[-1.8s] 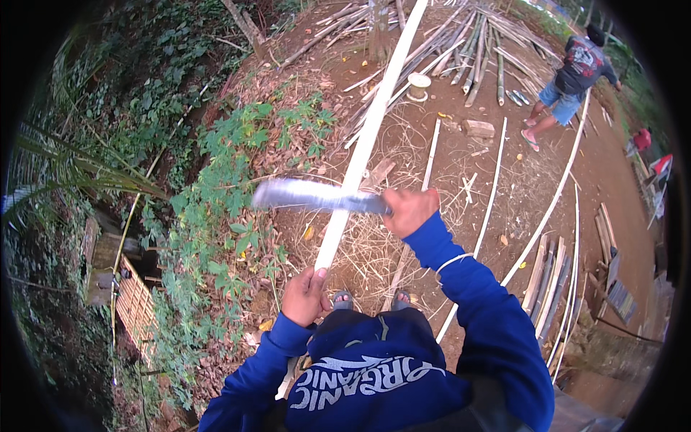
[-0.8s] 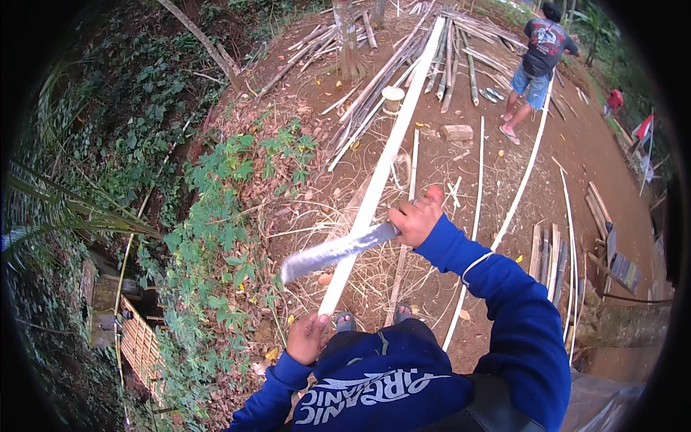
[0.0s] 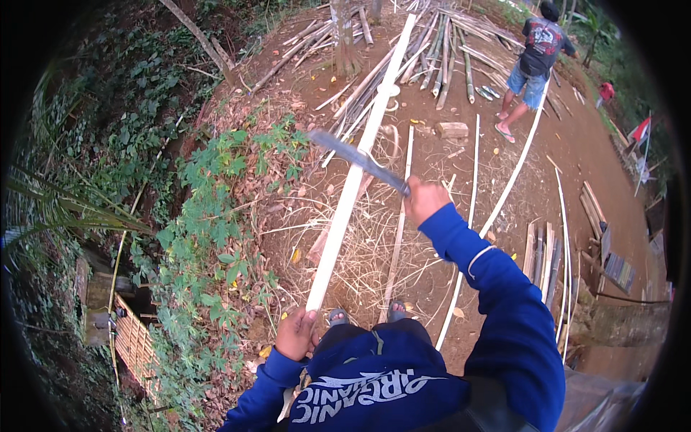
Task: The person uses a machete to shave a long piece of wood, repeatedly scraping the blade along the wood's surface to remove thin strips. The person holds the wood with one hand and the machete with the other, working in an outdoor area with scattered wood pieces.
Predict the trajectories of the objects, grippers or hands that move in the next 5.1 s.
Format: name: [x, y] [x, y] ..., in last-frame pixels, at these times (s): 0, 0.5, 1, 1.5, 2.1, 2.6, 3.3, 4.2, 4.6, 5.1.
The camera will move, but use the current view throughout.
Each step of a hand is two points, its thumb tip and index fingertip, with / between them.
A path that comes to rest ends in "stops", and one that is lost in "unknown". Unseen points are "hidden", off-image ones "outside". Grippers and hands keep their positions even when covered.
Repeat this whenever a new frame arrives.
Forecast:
machete with a reddish handle: [373, 168] [391, 143] [400, 137] [399, 136] [378, 185] [369, 183] [342, 211] [345, 189] [375, 128] [350, 180]
long flat bamboo strip: [349, 194] [364, 196] [373, 187] [370, 169] [363, 202] [370, 202] [360, 193] [351, 205] stops
left hand: [313, 314]/[318, 323] [316, 313]/[321, 322] [305, 318]/[307, 331] [302, 341]/[302, 352] [314, 344]/[311, 350] [326, 338]/[315, 342] [322, 341]/[310, 347] [317, 347]/[307, 355] [310, 366]/[302, 371] [310, 377]/[304, 376]
right hand: [415, 193]/[416, 189] [424, 171]/[425, 168] [432, 164]/[433, 157] [438, 159]/[437, 153] [396, 192]/[416, 183] [387, 208]/[409, 200] [374, 225]/[396, 211] [379, 197]/[400, 184] [406, 148]/[427, 142] [378, 199]/[402, 183]

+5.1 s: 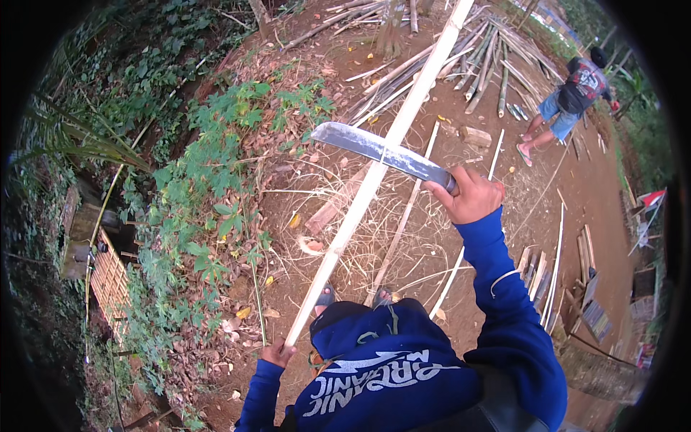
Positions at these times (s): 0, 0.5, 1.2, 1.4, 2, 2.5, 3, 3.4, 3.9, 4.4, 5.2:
machete with a reddish handle: [402, 159] [409, 167] [390, 181] [367, 234] [440, 154] [446, 223] [554, 124] [581, 108] [423, 258] [503, 174] [558, 112]
long flat bamboo strip: [370, 184] [384, 184] [398, 165] [396, 170] [421, 175] [432, 183] [445, 201] [446, 203] [434, 185] [470, 189] [480, 187]
left hand: [294, 351]/[287, 349] [312, 268]/[342, 255] [359, 256]/[359, 252] [365, 258]/[362, 255] [365, 284]/[365, 292] [371, 304]/[369, 315] [382, 318]/[379, 327] [372, 326]/[373, 331] [397, 265]/[399, 276] [429, 277]/[426, 291] [427, 290]/[423, 303]
right hand: [426, 187]/[452, 178] [435, 200]/[465, 194] [412, 215]/[437, 203] [404, 229]/[432, 210] [466, 187]/[478, 176] [482, 200]/[500, 188] [548, 156]/[555, 159] [581, 127]/[580, 137] [450, 269]/[465, 252] [520, 196]/[536, 188] [559, 146]/[566, 145]

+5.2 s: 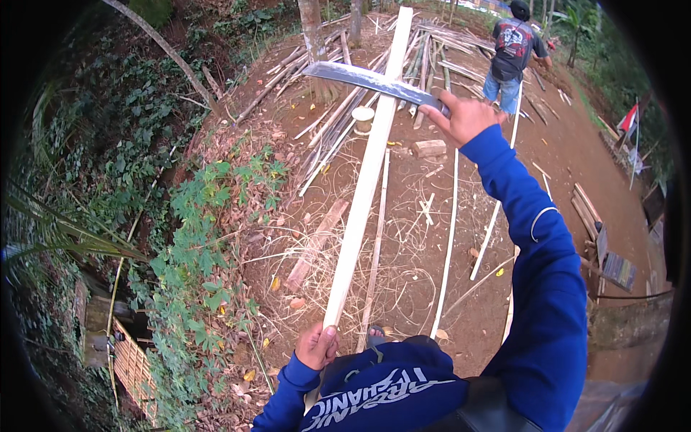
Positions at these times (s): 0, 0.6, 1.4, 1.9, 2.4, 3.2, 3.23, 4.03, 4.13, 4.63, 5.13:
machete with a reddish handle: [399, 90] [369, 208] [413, 119] [370, 169] [378, 135] [374, 108] [373, 106] [335, 170] [340, 176] [327, 206] [363, 123]
long flat bamboo strip: [360, 211] [357, 202] [372, 212] [342, 206] [338, 206] [329, 215] [328, 217] [343, 209] [345, 216] [336, 229] [349, 229]
left hand: [328, 327]/[333, 340] [317, 344]/[321, 356] [326, 350]/[326, 359] [318, 348]/[321, 356] [305, 351]/[316, 361] [300, 235]/[323, 233] [310, 219]/[335, 219] [346, 224]/[351, 240] [350, 228]/[354, 244] [343, 235]/[346, 253] [356, 238]/[358, 254]
right hand: [414, 125]/[436, 118] [406, 199]/[427, 168] [431, 151]/[452, 140] [407, 181]/[430, 164] [411, 153]/[425, 159] [341, 163]/[347, 165] [339, 163]/[345, 167] [399, 162]/[406, 153] [404, 162]/[412, 153] [398, 197]/[401, 188] [419, 149]/[427, 140]

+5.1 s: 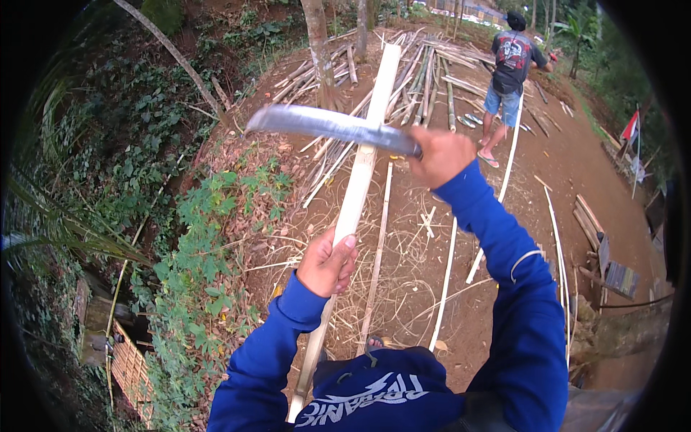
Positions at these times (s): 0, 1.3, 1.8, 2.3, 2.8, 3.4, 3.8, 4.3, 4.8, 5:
machete with a reddish handle: [362, 131] [360, 132] [345, 175] [374, 135] [367, 107] [418, 109] [385, 205] [346, 255] [379, 196] [372, 173]
long flat bamboo strip: [347, 225] [343, 228] [351, 225] [360, 221] [344, 212] [336, 221] [327, 234] [325, 249] [339, 250] [337, 242]
left hand: [353, 232]/[354, 249] [344, 248]/[339, 253] [352, 243]/[345, 252] [360, 243]/[353, 252] [345, 231]/[342, 242] [317, 227]/[347, 239] [327, 232]/[333, 239] [339, 238]/[334, 242] [308, 339]/[325, 340] [313, 320]/[320, 323]
right hand: [413, 154]/[420, 145] [409, 153]/[414, 144] [395, 188]/[400, 181] [416, 149]/[421, 140] [417, 129]/[419, 116] [413, 161]/[426, 178] [364, 234]/[364, 234] [325, 287]/[327, 283] [348, 226]/[353, 224] [353, 218]/[359, 222]

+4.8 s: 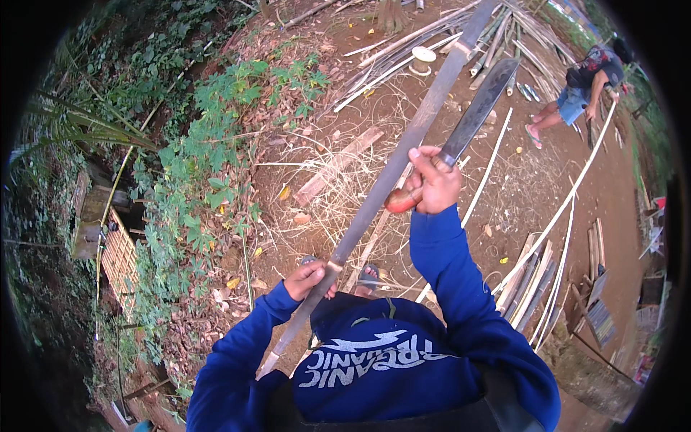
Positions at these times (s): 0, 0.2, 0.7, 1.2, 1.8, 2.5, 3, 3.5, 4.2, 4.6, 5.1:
machete with a reddish handle: [462, 132] [465, 104] [468, 147] [385, 183] [345, 209] [475, 78] [413, 145] [523, 60] [538, 65] [603, 72] [347, 205]
long flat bamboo strip: [391, 175] [387, 163] [360, 156] [380, 145] [383, 162] [436, 123] [435, 127] [442, 136] [445, 136] [442, 134] [390, 156]
left hand: [322, 268]/[338, 272] [333, 248]/[340, 251] [336, 188]/[343, 208] [348, 201]/[356, 210] [354, 221]/[360, 223] [356, 245]/[358, 258] [348, 251]/[349, 258] [325, 292]/[325, 303] [302, 312]/[297, 321] [308, 302]/[306, 309] [350, 226]/[358, 213]
right hand: [413, 152]/[419, 152] [424, 145]/[428, 152] [438, 184]/[442, 195] [409, 203]/[420, 206] [403, 207]/[409, 189] [502, 128]/[507, 120] [468, 158]/[478, 148] [530, 121]/[535, 119] [560, 114]/[567, 105] [594, 93]/[597, 103] [395, 243]/[428, 223]

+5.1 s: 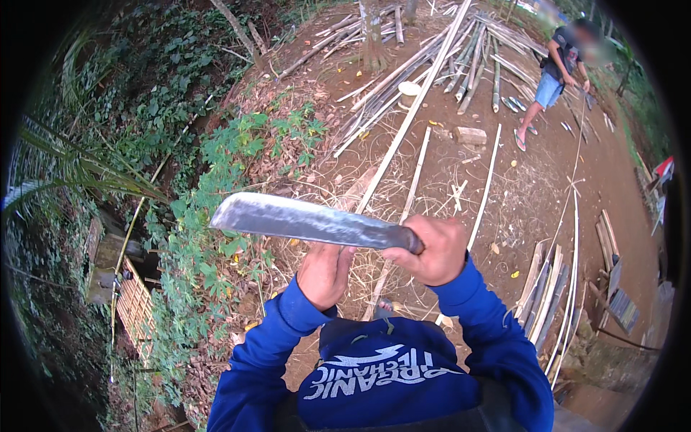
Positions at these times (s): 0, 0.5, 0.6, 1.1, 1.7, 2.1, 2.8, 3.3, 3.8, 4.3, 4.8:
machete with a reddish handle: [340, 228] [344, 248] [350, 250] [412, 201] [454, 128] [397, 219] [491, 112] [499, 118] [565, 87] [472, 144] [474, 139]
long flat bamboo strip: [373, 186] [395, 200] [398, 200] [424, 183] [422, 160] [423, 165] [426, 177] [432, 176] [439, 190] [444, 194] [452, 196]
left hand: [347, 248]/[352, 236] [371, 258]/[375, 244] [373, 260]/[377, 246] [389, 256]/[382, 246] [352, 292]/[346, 288] [354, 287]/[349, 282] [342, 313]/[339, 298] [329, 323]/[327, 320] [337, 337]/[335, 319] [335, 334]/[330, 325] [339, 336]/[334, 331]
right hand: [381, 253]/[410, 236] [377, 269]/[412, 239] [385, 272]/[422, 239] [443, 225]/[479, 205] [482, 161]/[498, 162] [422, 234]/[455, 212] [523, 138]/[535, 143] [529, 149]/[540, 148] [571, 114]/[576, 125] [500, 172]/[524, 171] [506, 164]/[532, 154]

